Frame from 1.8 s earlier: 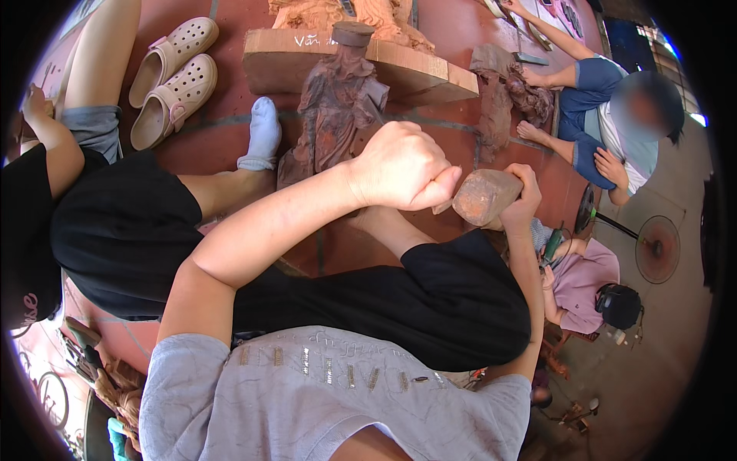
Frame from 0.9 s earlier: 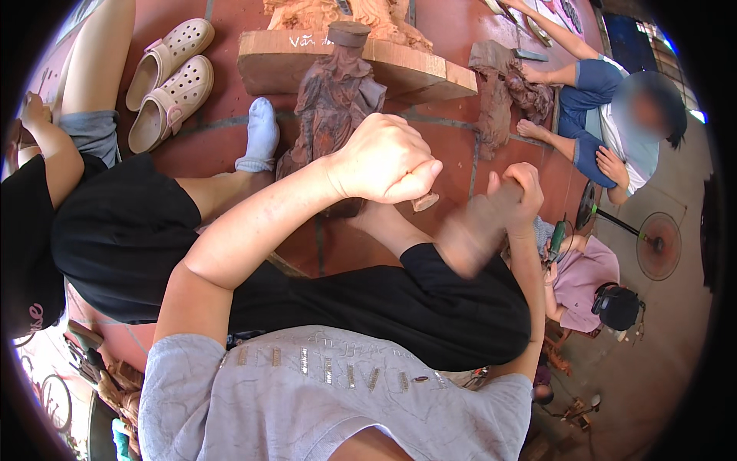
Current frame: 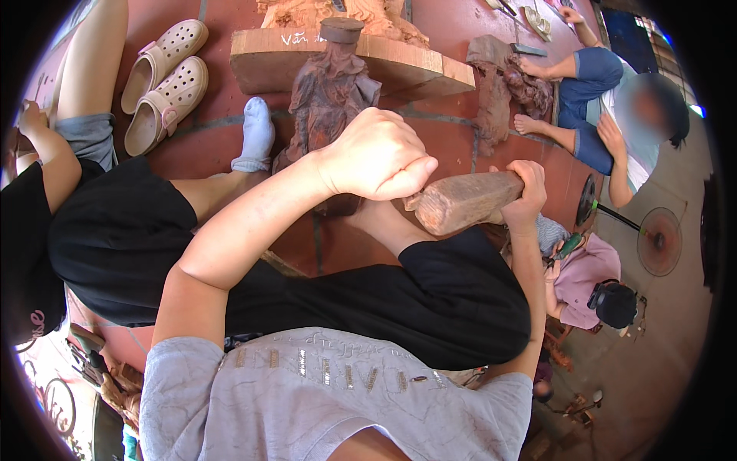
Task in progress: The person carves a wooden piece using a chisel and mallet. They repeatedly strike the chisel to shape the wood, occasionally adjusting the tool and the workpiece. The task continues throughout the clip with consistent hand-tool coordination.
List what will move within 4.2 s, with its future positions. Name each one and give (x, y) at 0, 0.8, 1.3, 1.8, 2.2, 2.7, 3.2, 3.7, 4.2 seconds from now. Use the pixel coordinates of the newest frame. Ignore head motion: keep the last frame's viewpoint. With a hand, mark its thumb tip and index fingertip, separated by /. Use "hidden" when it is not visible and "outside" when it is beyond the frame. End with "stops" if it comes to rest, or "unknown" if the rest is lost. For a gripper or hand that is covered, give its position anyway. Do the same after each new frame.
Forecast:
wooden mallet bar: (472, 198) (475, 176) (472, 168) (476, 165) (552, 163) (499, 118) (518, 129) (546, 165) (545, 172)
wood-handled chisel: (401, 188) (253, 122) (263, 150) (270, 75) (468, 169) (415, 106) (406, 97) (409, 92) (408, 90)
left hand: (427, 166)/(395, 171) (324, 144)/(351, 91) (327, 179)/(329, 135) (284, 20)/(295, 28) (499, 190)/(519, 165) (487, 136)/(454, 145) (478, 115)/(448, 130) (481, 102)/(456, 119) (480, 94)/(453, 111)
right hand: (492, 170)/(510, 168) (490, 179)/(504, 167) (464, 200)/(475, 182) (463, 201)/(469, 188) (510, 172)/(519, 165) (464, 171)/(476, 153) (469, 172)/(484, 157) (476, 174)/(492, 163) (485, 176)/(500, 167)

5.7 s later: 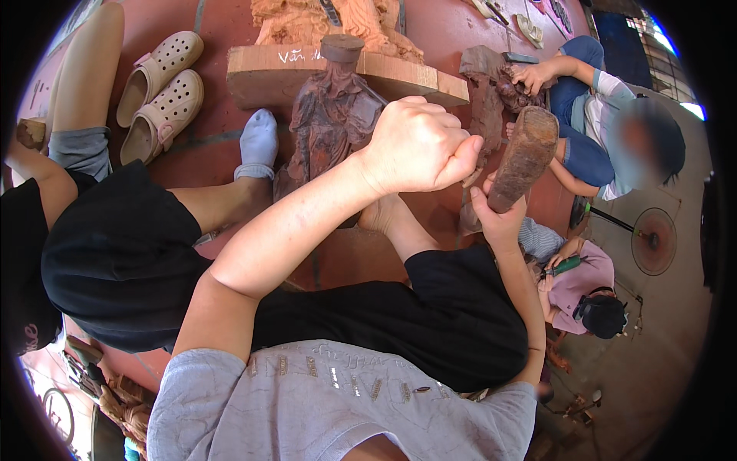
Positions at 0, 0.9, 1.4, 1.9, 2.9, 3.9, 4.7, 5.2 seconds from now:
wooden mallet bar: (517, 165) (495, 186) (480, 187) (520, 183) (520, 183) (496, 162) (490, 153) (508, 115)
wood-handled chisel: (415, 133) (416, 134) (402, 145) (413, 143) (420, 128) (420, 154) (323, 9) (436, 106)
left hand: (473, 141)/(445, 156) (466, 146)/(439, 156) (448, 157)/(422, 164) (473, 163)/(442, 174) (466, 132)/(442, 144) (451, 167)/(445, 150) outside (492, 136)/(480, 96)
right hand: (474, 190)/(490, 172) (473, 199)/(492, 180) (471, 200)/(491, 180) (478, 193)/(493, 181) (475, 197)/(491, 183) (470, 193)/(484, 178) (485, 197)/(499, 172) (504, 166)/(516, 150)

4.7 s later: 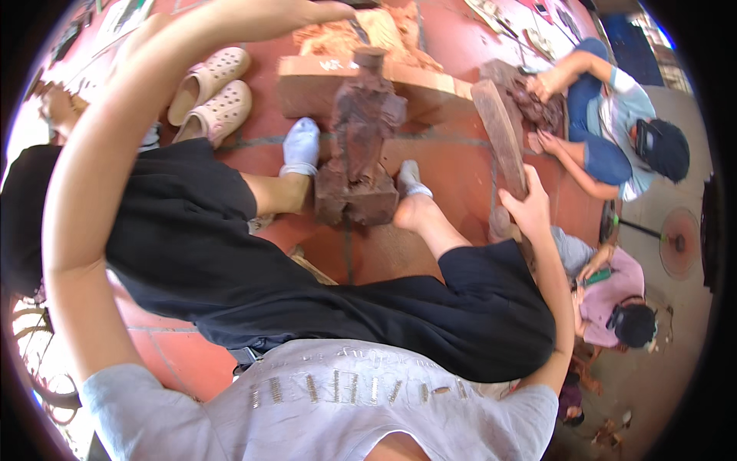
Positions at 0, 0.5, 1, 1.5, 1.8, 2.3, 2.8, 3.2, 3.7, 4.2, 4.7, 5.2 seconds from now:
wooden mallet bar: (504, 148) (516, 112) (530, 128) (551, 188) (505, 215) (515, 176) (524, 169) (527, 150) (530, 163) (524, 163) (548, 162) (400, 219)
wood-handled chisel: (352, 23) (443, 90) (413, 92) (416, 100) (401, 99) (425, 96) (440, 106) (345, 28) (328, 68) (325, 68) (328, 73) (331, 72)
left hand: (328, 7)/outside (487, 106)/(476, 80) (478, 111)/(446, 112) (454, 91)/(428, 104) (436, 85)/(409, 102) (452, 100)/(436, 107) (479, 108)/(455, 125) (385, 32)/(374, 24) (381, 63)/(377, 50) (380, 73)/(375, 53) (386, 77)/(369, 60) (386, 74)/(364, 56)
right hand: (504, 189)/(515, 165) (518, 159)/(528, 143) (505, 169)/(513, 154) (501, 177)/(514, 167) (487, 179)/(506, 167) (499, 181)/(511, 157) (501, 179)/(519, 160) (508, 182)/(520, 163) (508, 200)/(519, 183) (503, 202)/(513, 184) (514, 200)/(520, 187) (379, 229)/(383, 227)

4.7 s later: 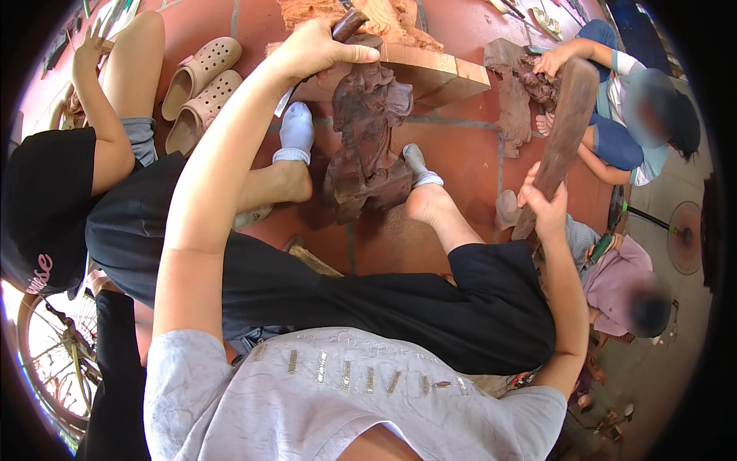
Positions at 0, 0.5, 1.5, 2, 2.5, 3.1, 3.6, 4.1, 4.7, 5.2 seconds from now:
wooden mallet bar: (560, 144) (406, 206) (425, 196) (570, 172) (465, 245) (466, 256) (454, 229) (452, 227) (461, 251) (453, 242)
wood-handled chisel: (319, 58) (323, 56) (345, 34) (412, 162) (380, 166) (379, 158) (374, 151) (362, 140) (376, 153) (373, 146)
dark wooden statue: (366, 133) (369, 134) (354, 133) (353, 112) stops
left hand: (381, 57)/(362, 42) (381, 54)/(358, 38) (380, 53)/(346, 28) (462, 235)/(467, 203) (424, 226)/(400, 211) (419, 216)/(398, 203) (415, 205)/(394, 200) (411, 190)/(388, 187) (417, 209)/(396, 199) (414, 202)/(391, 196)
right hand: (524, 185)/(530, 171) (383, 217)/(387, 214) (414, 198)/(410, 195) (509, 194)/(529, 163) (484, 187)/(499, 189) (479, 189)/(495, 191) stops

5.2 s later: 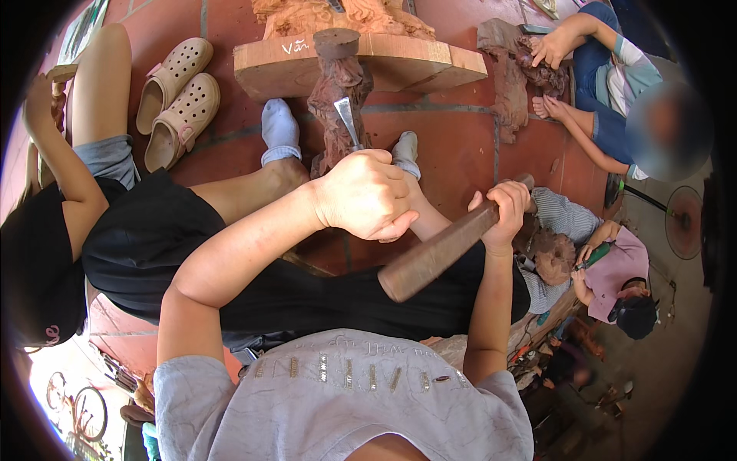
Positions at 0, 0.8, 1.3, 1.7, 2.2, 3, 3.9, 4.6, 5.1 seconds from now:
wooden mallet bar: (449, 245) (444, 240) (438, 232) (437, 245) (441, 239) (440, 237) (437, 241) (432, 253) (435, 245)
wood-handled chisel: (362, 154) (364, 158) (359, 152) (355, 147) (367, 155) (355, 146) (363, 157) (350, 144) (355, 155)
left hand: (408, 215)/(384, 209) (417, 221)/(393, 211) (409, 214)/(382, 206) (409, 206)/(379, 200) (434, 217)/(404, 211) (413, 206)/(393, 199) (423, 226)/(395, 216) (401, 213)/(373, 205) (406, 231)/(377, 220)

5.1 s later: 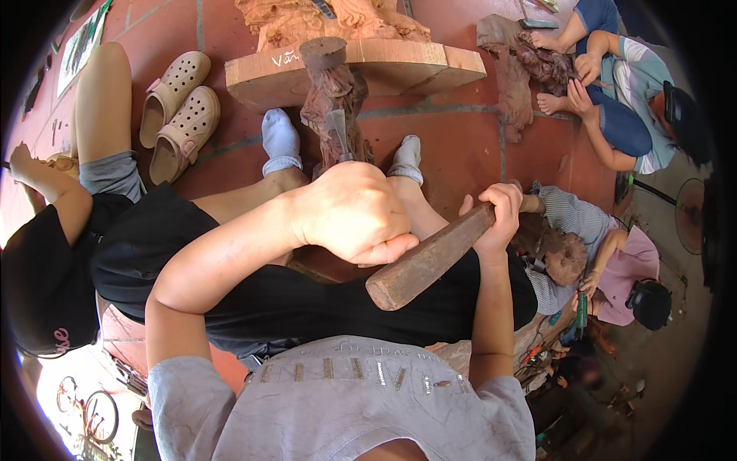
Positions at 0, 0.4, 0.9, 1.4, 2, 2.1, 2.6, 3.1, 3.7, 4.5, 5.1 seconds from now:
wooden mallet bar: (438, 251) (450, 268) (433, 244) (433, 244) (453, 270) (458, 280) (450, 269) (444, 248) (468, 283) (443, 241) (556, 165)
wood-handled chisel: (349, 166) (352, 161) (346, 154) (344, 156) (350, 164) (361, 188) (362, 188) (356, 204) (371, 200) (364, 199) (447, 184)
left hand: (403, 241)/(373, 230) (405, 231)/(378, 224) (402, 224)/(374, 216) (401, 226)/(371, 220) (412, 222)/(376, 216) (414, 215)/(376, 211) (413, 206)/(375, 206) (412, 229)/(380, 227) (420, 205)/(378, 205) (409, 201)/(370, 199) (525, 234)/(483, 181)
right hand: (470, 198)/(484, 197) (472, 197)/(488, 201) (476, 199)/(488, 199) (474, 198)/(484, 197) (470, 201)/(487, 203) (467, 201)/(484, 204) (467, 199)/(481, 198) (471, 197)/(483, 197) (466, 201)/(484, 201) (467, 197)/(481, 195) (481, 188)/(494, 181)

